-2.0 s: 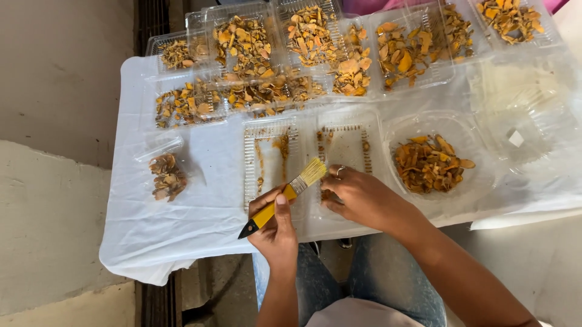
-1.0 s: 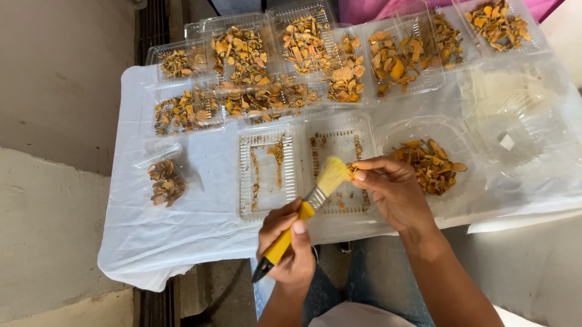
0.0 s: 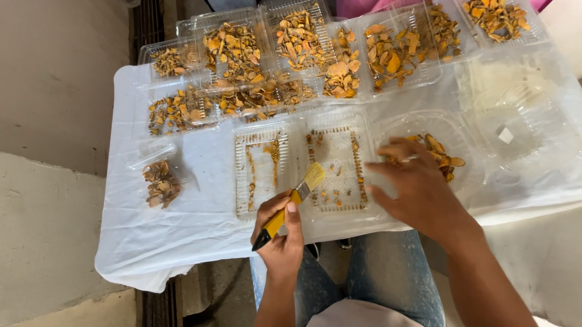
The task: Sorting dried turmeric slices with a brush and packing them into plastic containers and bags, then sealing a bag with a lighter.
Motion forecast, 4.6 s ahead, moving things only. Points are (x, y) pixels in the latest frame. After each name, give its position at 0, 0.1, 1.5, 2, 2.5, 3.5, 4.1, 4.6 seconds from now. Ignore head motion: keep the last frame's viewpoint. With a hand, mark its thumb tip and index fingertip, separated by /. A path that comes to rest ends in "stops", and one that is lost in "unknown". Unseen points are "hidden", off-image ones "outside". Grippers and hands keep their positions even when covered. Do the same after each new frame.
yellow-handled paintbrush: (291, 203) (292, 203) (311, 218) (305, 203) (294, 203) (289, 202) (272, 203) (273, 203)
small dried turmeric piece: hidden hidden (359, 161) (377, 171) hidden hidden hidden hidden
left hand: (293, 208)/(290, 200) (294, 207)/(291, 200) (315, 226)/(308, 218) (308, 210)/(303, 200) (297, 207)/(293, 199) (288, 203)/(285, 198) (268, 209)/(265, 200) (270, 208)/(267, 200)
right hand: (370, 187)/(367, 167) (365, 198)/(365, 173) (365, 163)/(356, 165) (382, 172)/(375, 172) (373, 193)/(373, 186) (342, 193)/(334, 183) (326, 205)/(326, 189) (337, 190)/(332, 188)

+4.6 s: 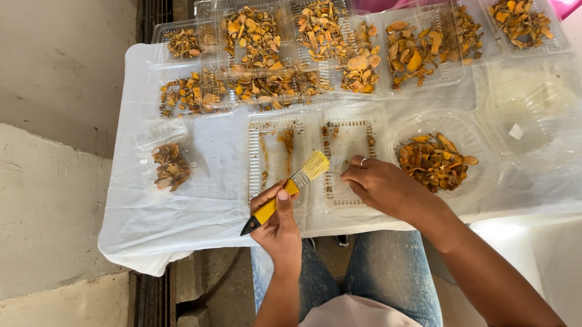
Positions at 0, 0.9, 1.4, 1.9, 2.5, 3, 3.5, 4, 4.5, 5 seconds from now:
yellow-handled paintbrush: (286, 192) (290, 192) (289, 196) (330, 199) (285, 203) (286, 200) (288, 199) (283, 199) (282, 200) (302, 207)
small dried turmeric piece: hidden hidden (345, 176) (375, 158) hidden hidden hidden hidden hidden hidden
left hand: (284, 196)/(280, 188) (288, 197)/(285, 186) (286, 202)/(282, 191) (329, 208)/(323, 197) (285, 211)/(279, 203) (286, 208)/(280, 200) (288, 205)/(283, 197) (284, 205)/(278, 197) (282, 207)/(276, 198) (301, 218)/(293, 208)
right hand: (348, 184)/(343, 182) (347, 187)/(349, 195) (352, 185)/(345, 178) (374, 162)/(371, 157) (444, 174)/(442, 166) (371, 190)/(361, 184) (354, 189)/(362, 190) (336, 189)/(337, 185) (339, 190)/(338, 187) (369, 163)/(363, 155)

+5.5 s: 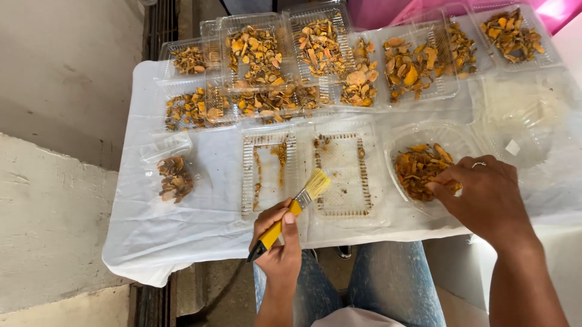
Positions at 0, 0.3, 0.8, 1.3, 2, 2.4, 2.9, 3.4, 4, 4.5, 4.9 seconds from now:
yellow-handled paintbrush: (291, 212) (285, 207) (285, 205) (288, 207) (308, 200) (299, 201) (288, 204) (287, 205) (319, 216) (278, 242) (262, 277)
small dried turmeric piece: hidden hidden hidden hidden (348, 158) (389, 159) hidden hidden hidden hidden hidden
small dried turmeric piece: hidden hidden hidden hidden hidden hidden hidden hidden (351, 159) (436, 179) hidden
left hand: (292, 219)/(287, 210) (286, 212)/(281, 203) (288, 211)/(285, 202) (289, 212)/(286, 203) (309, 209)/(305, 199) (301, 211)/(294, 201) (289, 211)/(283, 202) (289, 212)/(284, 202) (322, 230)/(317, 223) (278, 253)/(271, 245) (283, 250)/(284, 240)
right hand: (433, 188)/(440, 183) (345, 156)/(340, 146) (324, 154)/(330, 151) (326, 154)/(330, 147) (352, 163)/(345, 160) (392, 167)/(388, 162) (388, 160)/(380, 148) (377, 154)/(370, 159) (358, 162)/(348, 155) (441, 182)/(451, 175) (443, 219)/(420, 218)

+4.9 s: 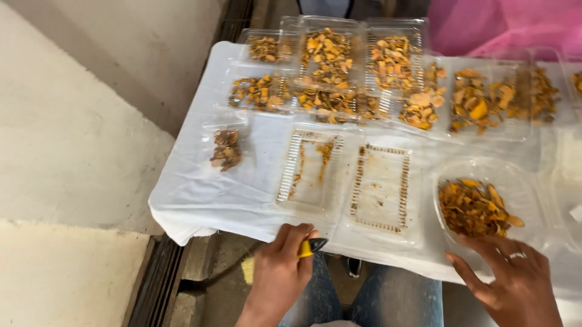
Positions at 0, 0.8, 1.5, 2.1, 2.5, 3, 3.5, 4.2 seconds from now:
yellow-handled paintbrush: (284, 258) (274, 256) (265, 284) (265, 288) (261, 288) (242, 286) (170, 312) (160, 243)
clear clamshell container with turmeric crumbs: (345, 180) (345, 180) (315, 205) (300, 230) (256, 215) (235, 221) (166, 229) (146, 186)
left hand: (309, 240)/(312, 231) (298, 240)/(299, 228) (293, 260)/(290, 252) (277, 274)/(272, 263) (279, 272)/(276, 259) (259, 270)/(258, 280) (188, 292)/(187, 282) (166, 227)/(176, 232)
right hand: (474, 261)/(451, 252) (442, 259)/(448, 245) (381, 280)/(393, 244) (366, 300)/(367, 280) (291, 260)/(267, 250) (236, 274)/(212, 260) (290, 214)/(285, 200) (247, 170)/(233, 158)

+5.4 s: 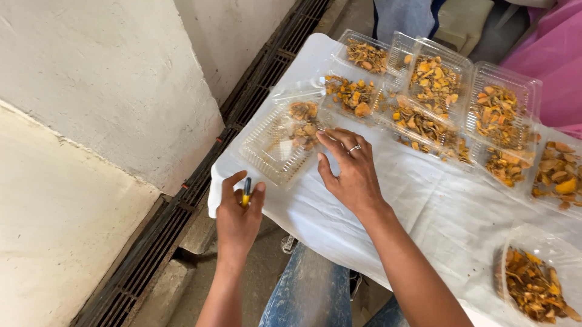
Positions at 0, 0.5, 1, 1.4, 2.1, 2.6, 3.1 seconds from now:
yellow-handled paintbrush: (246, 196) (347, 260) (438, 219) (399, 108) (362, 88) (294, 193) (298, 217)
clear clamshell container full of turmeric slices: (466, 98) (466, 98) (466, 98) (466, 98) (472, 97) (426, 199) (411, 222)
left hand: (259, 188)/(244, 178) (377, 261)/(376, 247) (456, 243)/(456, 221) (441, 105)/(436, 96) (409, 81)/(400, 78) (340, 180)/(327, 186) (328, 208)/(326, 207)
right hand: (321, 153)/(317, 134) (491, 315)/(493, 299) outside/(571, 315) outside (534, 140)/(532, 138) (501, 271)/(504, 249) (461, 293)/(483, 271)

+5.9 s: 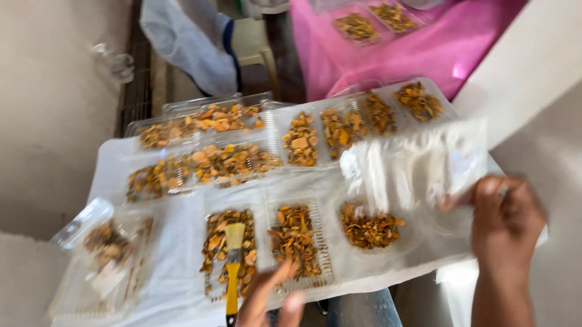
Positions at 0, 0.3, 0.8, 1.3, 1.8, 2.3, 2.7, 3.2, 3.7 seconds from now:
empty clear zip bag: (416, 168) (368, 251) (359, 305) (337, 292) (386, 287) outside (453, 229) (406, 204) (390, 207)
left hand: (308, 284)/(285, 244) (318, 277)/(326, 280) (354, 310)/(339, 324) (334, 297)/(334, 296) (336, 309)/(341, 298) outside (362, 234)/(384, 210) (368, 220)/(376, 203) (379, 216)/(374, 193)
right hand: (481, 178)/(473, 195) (427, 260)/(419, 261) (360, 302)/(357, 262) (335, 302)/(342, 273) (335, 321)/(333, 291) outside/(379, 296) (430, 252)/(465, 202) (404, 230)/(401, 174) (383, 227)/(390, 169)

